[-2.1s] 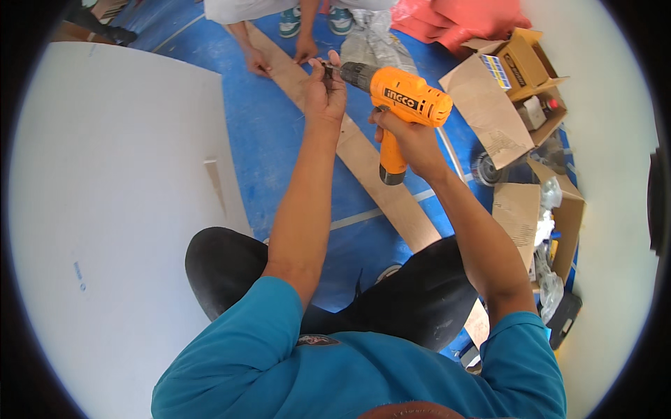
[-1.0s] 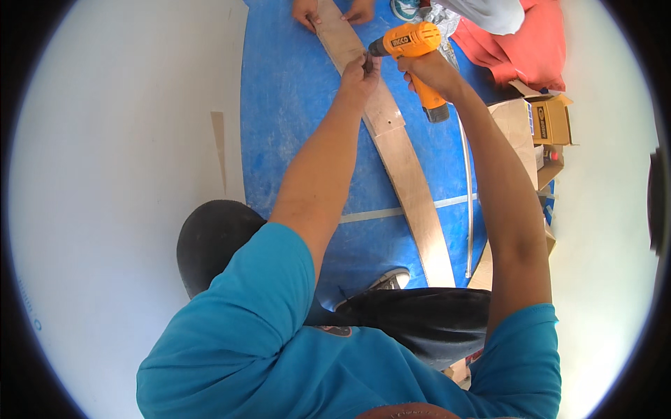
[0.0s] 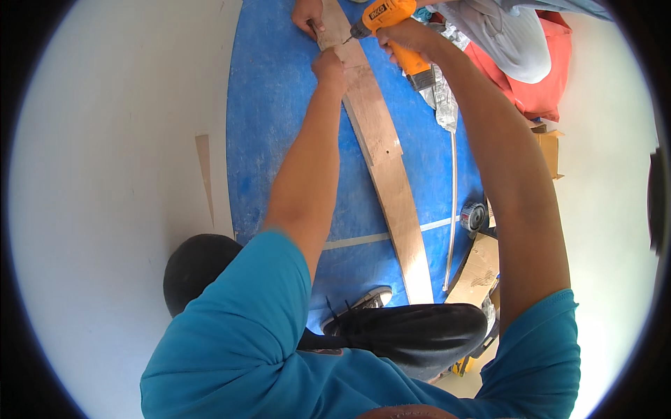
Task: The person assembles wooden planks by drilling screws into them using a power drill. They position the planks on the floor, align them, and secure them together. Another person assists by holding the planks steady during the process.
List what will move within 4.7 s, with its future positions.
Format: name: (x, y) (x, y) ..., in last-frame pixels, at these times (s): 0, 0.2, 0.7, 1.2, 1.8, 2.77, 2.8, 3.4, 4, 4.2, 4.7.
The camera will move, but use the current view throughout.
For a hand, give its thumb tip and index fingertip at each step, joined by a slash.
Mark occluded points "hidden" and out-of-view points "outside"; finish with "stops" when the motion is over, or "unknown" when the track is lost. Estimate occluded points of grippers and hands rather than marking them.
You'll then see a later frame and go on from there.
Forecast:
orange cordless drill: (391, 16) (388, 15) (384, 13) (380, 17) (372, 22) (462, 148) (461, 148) (447, 141) (432, 115) (429, 97) (404, 71)
small black screw: hidden hidden hidden hidden hidden (387, 95) (389, 96) (394, 102) (380, 99) (376, 90) (369, 94)
left hand: (334, 41)/(333, 46) (349, 66)/(319, 71) (367, 87)/(336, 92) (366, 88)/(336, 93) (367, 85)/(336, 88) (383, 88)/(385, 87) (384, 88)/(386, 87) (385, 82)/(387, 82) (371, 90)/(375, 86) (367, 84)/(372, 79) (349, 95)/(337, 104)
right hand: (377, 41)/(381, 42) (376, 41)/(380, 41) (375, 41)/(378, 41) (373, 43)/(374, 43) (369, 48)/(371, 47) (437, 162)/(435, 154) (436, 161)/(435, 153) (428, 154)/(430, 142) (414, 135)/(412, 123) (412, 122)/(409, 110) (399, 101)/(398, 97)

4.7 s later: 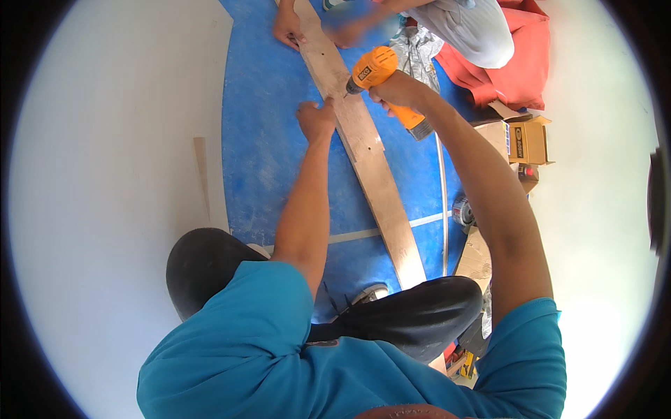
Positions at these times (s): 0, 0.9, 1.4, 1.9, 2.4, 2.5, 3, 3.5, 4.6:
orange cordless drill: (375, 71) (375, 80) (368, 92) (444, 231) (447, 317) (454, 353) (402, 405) (373, 390) (354, 377)
long joined wooden planks: (380, 186) (380, 186) (380, 186) (380, 186) (380, 186) (380, 186) (380, 186) (380, 186) (415, 298)
left hand: (332, 101)/(322, 110) (359, 133)/(340, 133) (358, 129)/(345, 129) (319, 128)/(298, 124) (297, 208)/(275, 177) (244, 225)/(229, 191) (205, 386)/(187, 356) (449, 360)/(447, 332) (442, 359)/(468, 349)
right hand: (372, 98)/(373, 96) (372, 101)/(369, 96) (381, 102)/(380, 96) (433, 253)/(426, 240) (440, 315)/(437, 313) (450, 352)/(446, 350) (395, 418)/(388, 415) (369, 401)/(363, 400) (354, 399)/(348, 399)

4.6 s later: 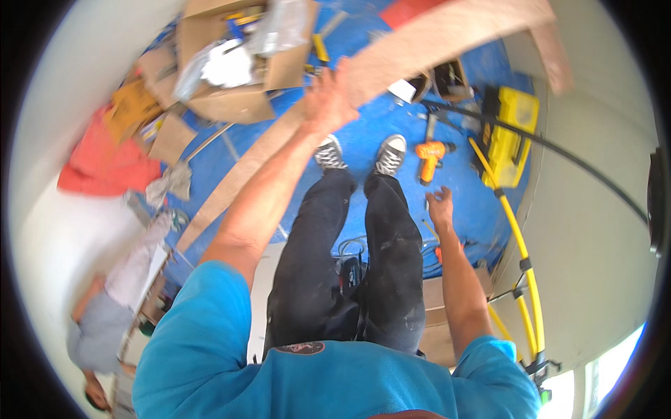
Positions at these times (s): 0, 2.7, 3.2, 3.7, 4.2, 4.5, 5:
long joined wooden planks: (309, 110) hidden hidden outside stops
large white drywall board: (262, 293) (262, 293) (262, 293) (262, 293) (262, 293) (262, 293) outside

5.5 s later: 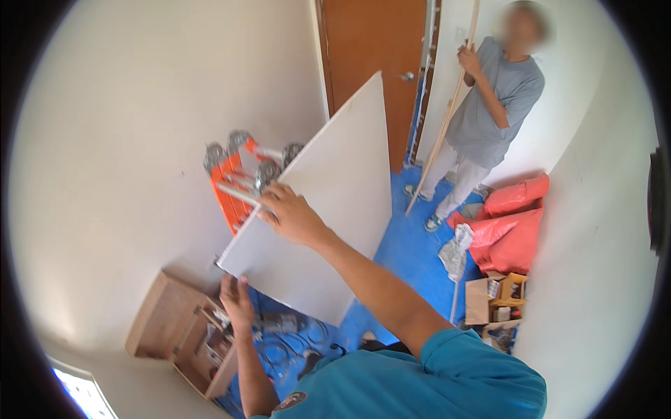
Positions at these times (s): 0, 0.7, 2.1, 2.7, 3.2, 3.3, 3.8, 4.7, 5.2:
large white drywall board: (325, 215) (340, 189) (334, 193) (335, 196) (340, 182) (340, 182) (341, 177) stops
left hand: (243, 279)/(241, 274) (252, 270)/(248, 257) (242, 271)/(239, 260) (243, 272)/(240, 270) (246, 265)/(242, 252) (247, 261)/(244, 249) (243, 259)/(240, 247) (237, 264)/(233, 258) (235, 264)/(232, 258)
right hand: (265, 216)/(263, 200) (267, 205)/(266, 198) (255, 204)/(258, 199) (256, 206)/(260, 202) (262, 201)/(264, 195) (262, 201)/(263, 195) (257, 201)/(258, 194) (248, 202)/(249, 194) (247, 205)/(247, 194)

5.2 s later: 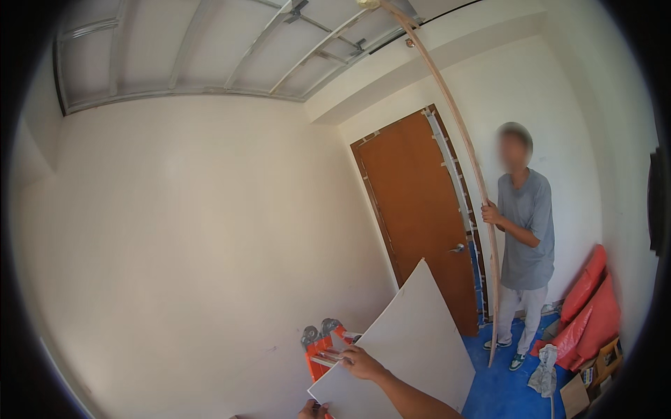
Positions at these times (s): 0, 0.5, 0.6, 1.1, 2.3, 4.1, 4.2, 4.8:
large white drywall board: (414, 346) (412, 343) (412, 345) (416, 347) (413, 358) (393, 379) (394, 379) (433, 382)
left hand: (323, 407)/(321, 404) (324, 407)/(321, 404) (324, 408)/(321, 404) (325, 410)/(324, 406) (362, 412)/(356, 409) unknown
right hand: (341, 362)/(340, 356) (341, 362)/(341, 356) (342, 362)/(341, 356) (345, 363)/(345, 356) (373, 350)/(396, 338) (384, 356)/(398, 347) (386, 355)/(399, 347) (445, 328)/(455, 320)

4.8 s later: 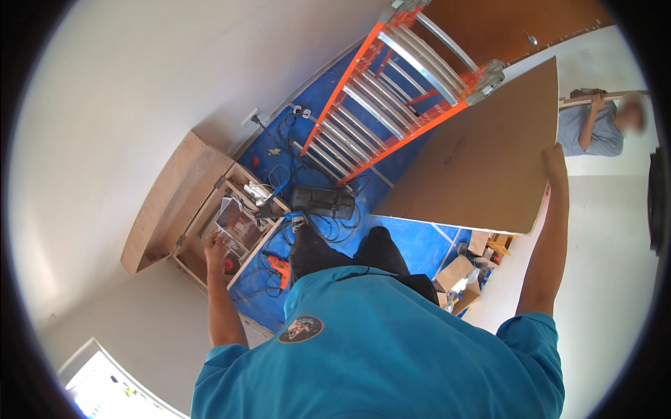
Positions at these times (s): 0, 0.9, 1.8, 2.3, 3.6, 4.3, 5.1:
large white drywall board: (484, 162) (494, 167) (511, 140) (514, 135) (515, 146) (512, 145) (515, 150)
left hand: (221, 235)/(222, 233) (253, 225)/(253, 225) (414, 11)/(419, 1) (408, 9)/(419, 1) (403, 13)/(417, 5) (405, 11)/(417, 5) (413, 12)/(432, 7)
right hand: (544, 147)/(545, 143) (545, 164)/(549, 159) (553, 141)/(558, 146) (553, 141)/(558, 145) (544, 208)/(549, 214) (543, 221)/(545, 228) (541, 228)/(546, 232)

